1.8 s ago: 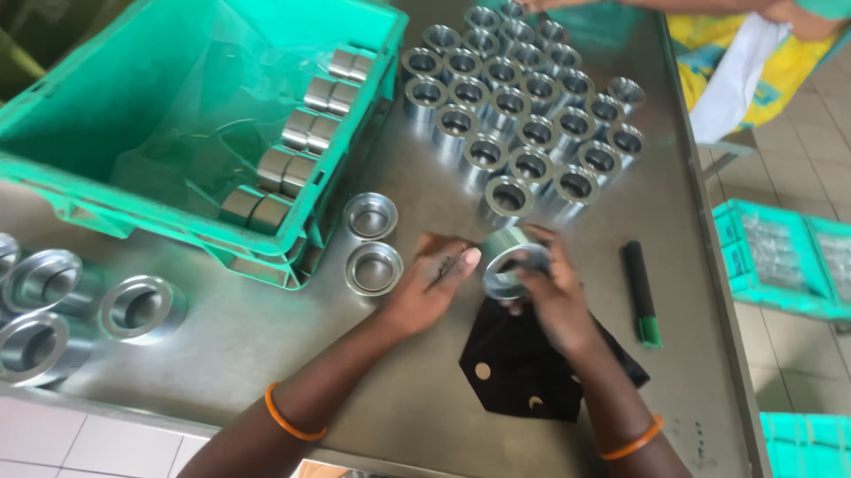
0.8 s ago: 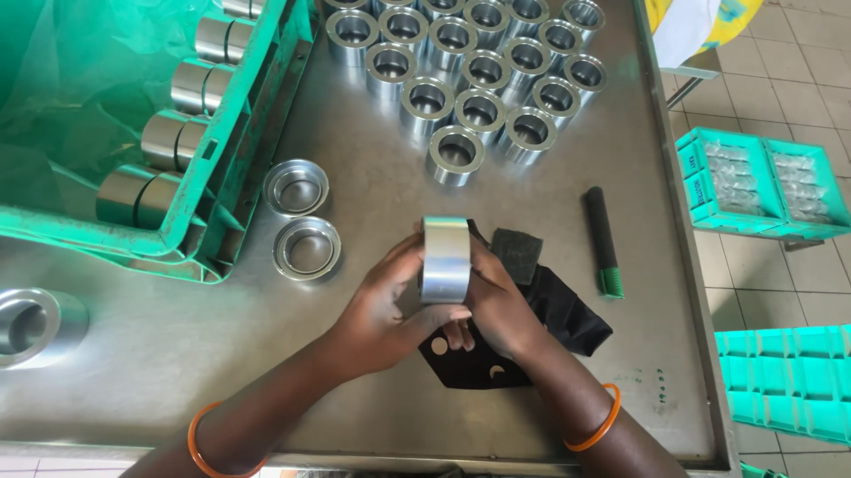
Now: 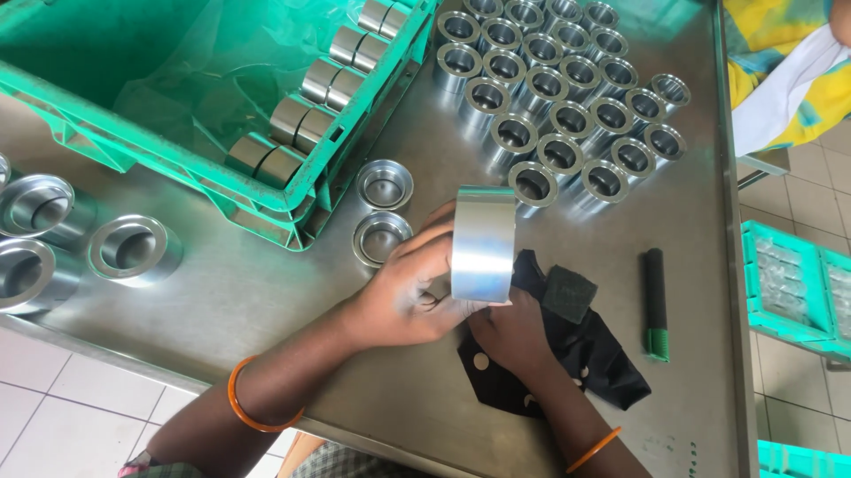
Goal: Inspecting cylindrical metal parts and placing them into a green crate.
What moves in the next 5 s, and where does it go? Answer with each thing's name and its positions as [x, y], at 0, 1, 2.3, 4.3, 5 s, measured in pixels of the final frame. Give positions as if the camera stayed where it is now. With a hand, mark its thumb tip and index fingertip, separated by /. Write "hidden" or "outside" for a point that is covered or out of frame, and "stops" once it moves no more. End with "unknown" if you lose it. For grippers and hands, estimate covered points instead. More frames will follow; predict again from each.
shiny metal ring: [483, 244] [499, 271] [494, 278] hidden hidden
left hand: [494, 303]/[501, 265] [480, 291]/[486, 288] [481, 293]/[489, 293] outside [503, 227]/[510, 211]
right hand: [472, 310]/[470, 297] [462, 310]/[459, 292] [457, 309]/[458, 282] [424, 322]/[426, 319] [461, 336]/[453, 327]

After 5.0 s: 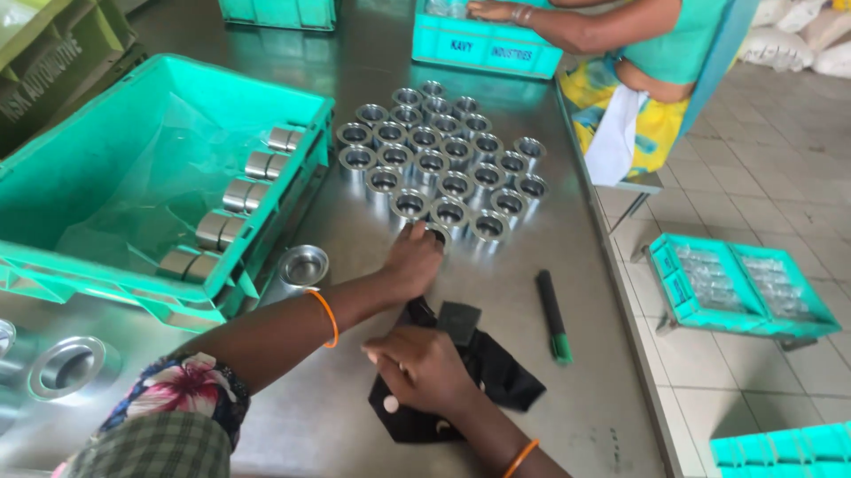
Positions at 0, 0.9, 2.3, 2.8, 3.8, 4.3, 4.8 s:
shiny metal ring: [431, 239] [422, 289] [409, 291] [416, 295] [407, 275] [408, 269] [375, 261]
left hand: [427, 267]/[430, 252] [423, 319]/[425, 309] [417, 334]/[419, 305] [423, 332]/[423, 312] [416, 326]/[417, 296] [413, 313]/[419, 296] [353, 252]/[391, 258]
right hand: [379, 357]/[370, 350] [422, 309]/[416, 285] [414, 303]/[409, 281] [435, 312]/[427, 292] [425, 297]/[418, 260] [426, 297]/[416, 258] [399, 289]/[408, 258]

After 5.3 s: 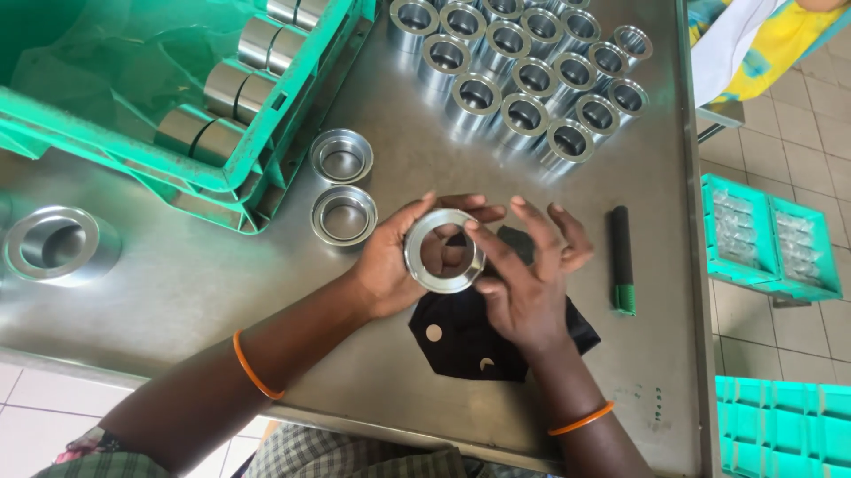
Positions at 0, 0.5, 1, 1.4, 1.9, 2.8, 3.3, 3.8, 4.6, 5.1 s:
shiny metal ring: [444, 251] [430, 236] [379, 203] [367, 190] [361, 250] [228, 23] [202, 3] stops
shiny metal ring: [473, 102] [473, 102] [473, 102] [473, 102] [473, 102] [473, 102] [473, 102] [457, 113] [506, 256] [511, 251]
shiny metal ring: [344, 215] [344, 215] [353, 210] [360, 206] [386, 286] [251, 34] [231, 17] stops
left hand: [419, 192]/[474, 196] [438, 219]/[429, 144] [405, 227]/[400, 188] [372, 223]/[389, 160] [384, 251]/[354, 198] [288, 5]/[246, 9] [471, 151]/[459, 127] [458, 144]/[465, 116] [494, 303]/[505, 267] [499, 306]/[506, 269]
right hand: [468, 278]/[467, 234] [457, 312]/[454, 269] [464, 272]/[459, 250] [462, 277]/[455, 253] [453, 291]/[445, 262] [452, 283]/[447, 254] [450, 280]/[444, 255] [482, 255]/[477, 242] [504, 249]/[506, 210] [502, 255]/[501, 208]

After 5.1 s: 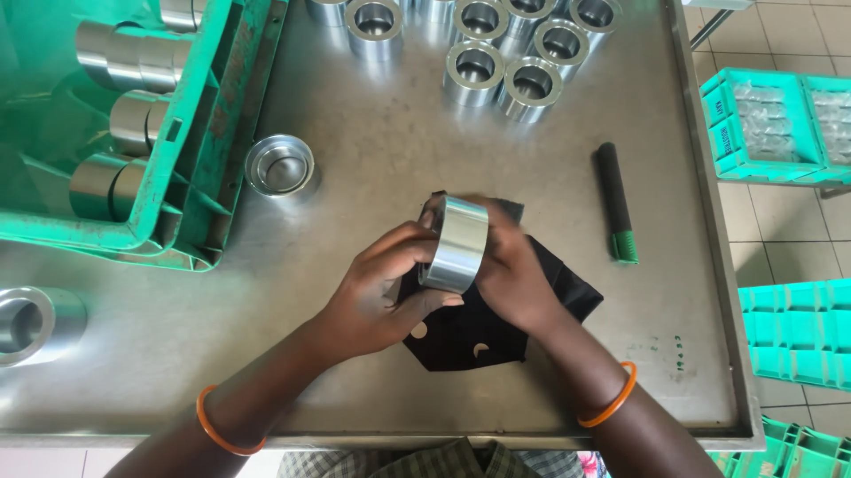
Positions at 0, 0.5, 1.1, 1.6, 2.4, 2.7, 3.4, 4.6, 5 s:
shiny metal ring: [455, 244] [451, 254] [446, 251] [391, 238] [356, 268] [318, 232] [274, 171] [68, 116] [75, 127]
shiny metal ring: [281, 167] [281, 167] [281, 167] [281, 167] [281, 167] [281, 167] [281, 167] [118, 117] [109, 126]
left hand: [454, 305]/[451, 266] [457, 308]/[454, 265] [449, 306]/[448, 263] [356, 198]/[410, 206] [353, 193]/[388, 159] [321, 185]/[294, 117] [324, 167]/[297, 120] [149, 53]/[125, 78] [151, 63]/[83, 54]
right hand: [459, 245]/[441, 198] [459, 248]/[445, 201] [447, 251]/[433, 212] [431, 245]/[422, 210] [357, 338]/[343, 288] [406, 290]/[395, 259] [409, 298]/[394, 270] [418, 298]/[408, 271] [406, 299]/[397, 272]

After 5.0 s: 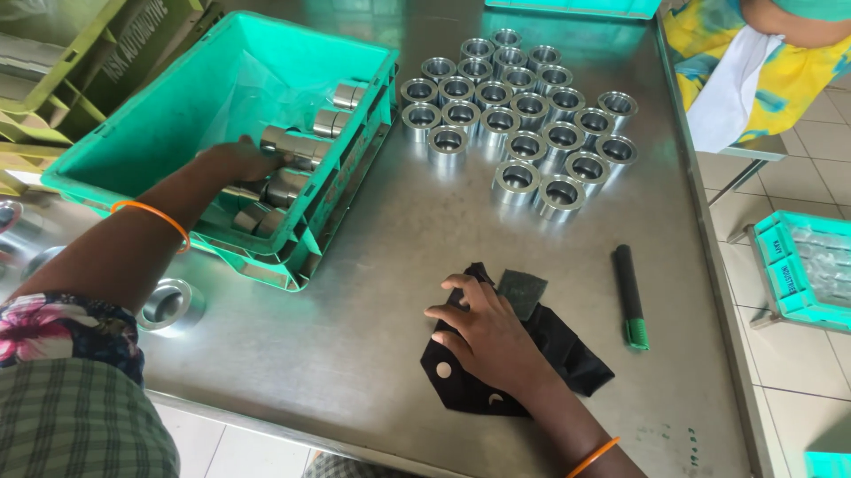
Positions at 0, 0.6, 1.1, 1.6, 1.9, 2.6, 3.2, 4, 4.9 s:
shiny metal ring: [447, 145] [442, 148] [467, 232] [474, 292] [478, 300] [475, 303] [484, 337] [491, 350] [486, 365]
dark abrasive pad: [520, 292] [520, 292] [520, 292] [520, 292] [520, 292] [520, 292] [500, 285] [481, 298] hidden
left hand: [291, 154]/[250, 145] [444, 170]/[448, 157] [462, 263]/[465, 248] [469, 334]/[471, 310] [471, 343]/[473, 312] [477, 349]/[477, 313] [490, 361]/[494, 348] [493, 375]/[499, 361] [483, 391]/[497, 357]
right hand: [435, 338]/[432, 317] [439, 335]/[432, 315] [487, 270]/[488, 248] [485, 295]/[470, 258] [481, 298]/[472, 267] [482, 306]/[472, 268] [484, 280]/[488, 268] [460, 282]/[441, 287] [432, 305]/[423, 294]

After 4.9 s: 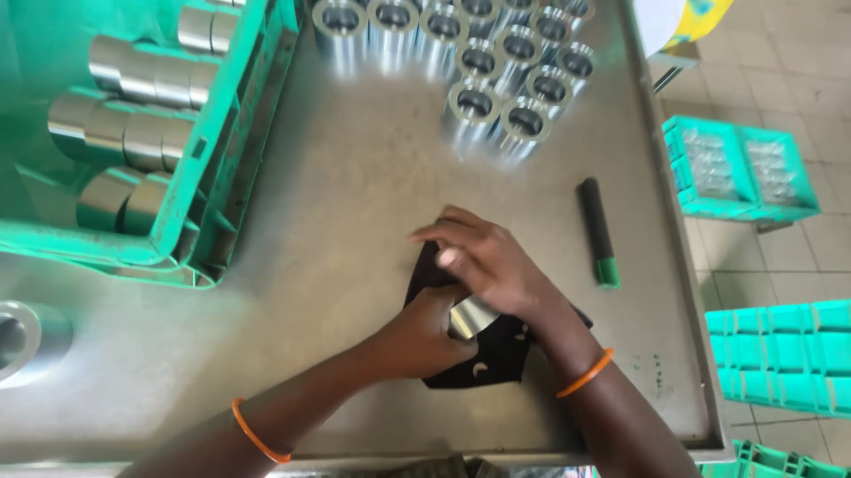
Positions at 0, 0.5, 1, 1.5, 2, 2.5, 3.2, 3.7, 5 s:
shiny metal ring: [472, 316] [471, 313] [471, 311] [470, 308] [474, 307] [472, 307] [477, 296] [463, 311] [464, 224]
left hand: [473, 345]/[481, 304] [468, 327]/[479, 297] [468, 331]/[483, 295] [473, 337]/[482, 311] [478, 330]/[484, 293] [479, 331]/[482, 305] [488, 320]/[491, 283] [475, 319]/[484, 291] [474, 274]/[477, 245]
right hand: [422, 272]/[401, 255] [392, 281]/[381, 253] [383, 283]/[378, 257] [419, 268]/[406, 257] [431, 246]/[413, 243] [447, 235]/[425, 234] [446, 230]/[428, 224] [425, 255]/[409, 243] [498, 210]/[492, 184]

